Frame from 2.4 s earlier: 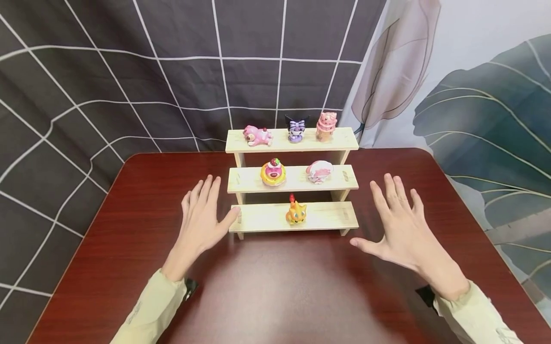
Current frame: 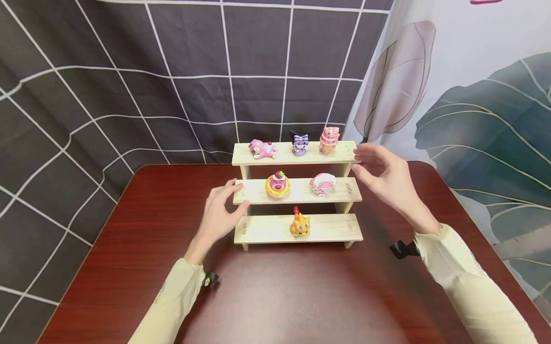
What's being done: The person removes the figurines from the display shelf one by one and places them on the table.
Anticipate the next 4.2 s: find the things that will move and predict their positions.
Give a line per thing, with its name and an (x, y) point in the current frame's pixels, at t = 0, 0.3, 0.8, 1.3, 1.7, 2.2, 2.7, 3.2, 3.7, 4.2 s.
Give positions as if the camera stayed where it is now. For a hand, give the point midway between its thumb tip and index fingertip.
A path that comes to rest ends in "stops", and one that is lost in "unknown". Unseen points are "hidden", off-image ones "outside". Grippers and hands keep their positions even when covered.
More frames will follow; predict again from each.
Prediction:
right hand: (360, 158) (352, 147) (346, 139) (339, 136) (335, 135) (334, 135) (334, 136) (335, 135) (335, 137) (334, 140)

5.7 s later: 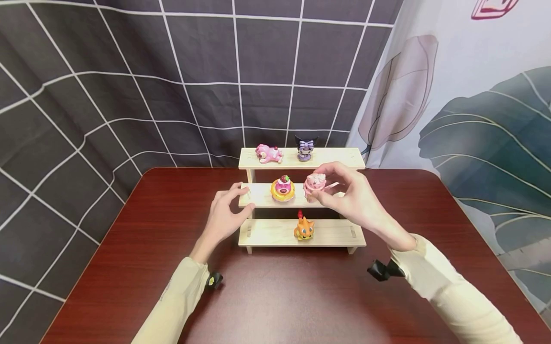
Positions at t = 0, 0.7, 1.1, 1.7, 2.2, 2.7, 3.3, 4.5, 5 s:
pink ice cream cone figurine: (314, 185) (306, 200) (299, 210) (286, 230) (272, 249) (261, 265) (252, 275) (244, 280) (244, 281)
right hand: (319, 186) (310, 202) (303, 212) (289, 232) (276, 251) (264, 267) (254, 279) (245, 283) (246, 284)

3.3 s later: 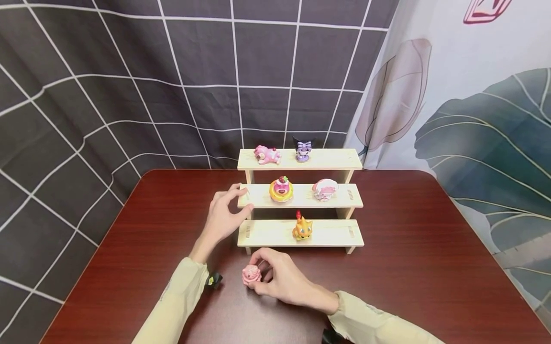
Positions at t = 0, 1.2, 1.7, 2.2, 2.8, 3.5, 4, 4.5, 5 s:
right hand: (253, 278) (244, 283) (245, 284) (245, 284) (252, 277) (269, 263) (293, 224) (312, 186) (324, 161)

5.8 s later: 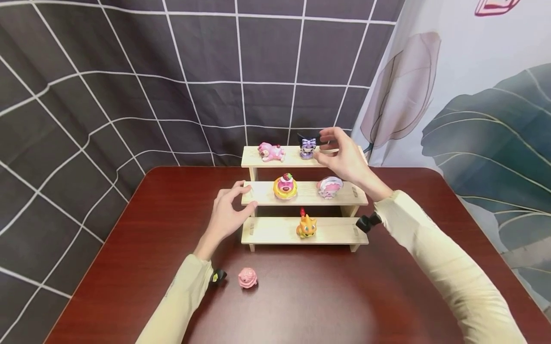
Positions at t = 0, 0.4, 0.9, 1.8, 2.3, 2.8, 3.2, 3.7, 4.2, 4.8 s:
black and purple Kuromi figurine: (308, 147) (308, 147) (308, 147) (308, 146) (308, 148) (309, 154) (309, 160) (307, 169) (303, 179) (300, 192)
right hand: (322, 144) (317, 143) (313, 143) (312, 143) (312, 144) (312, 151) (312, 159) (311, 168) (306, 178) (303, 191)

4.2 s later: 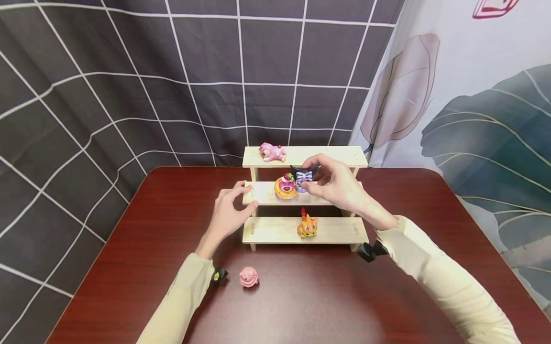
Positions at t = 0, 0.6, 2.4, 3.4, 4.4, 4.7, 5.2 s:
black and purple Kuromi figurine: (304, 179) (301, 191) (292, 236) (285, 261) (279, 273) (277, 274) (275, 276)
right hand: (307, 178) (304, 190) (295, 237) (288, 264) (282, 276) (280, 276) (278, 279)

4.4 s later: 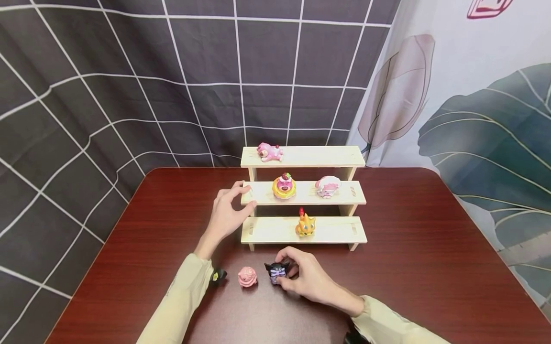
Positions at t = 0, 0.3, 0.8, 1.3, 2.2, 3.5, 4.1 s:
right hand: (281, 275) (278, 276) (276, 278) (276, 279) (295, 275) (307, 172) (300, 155)

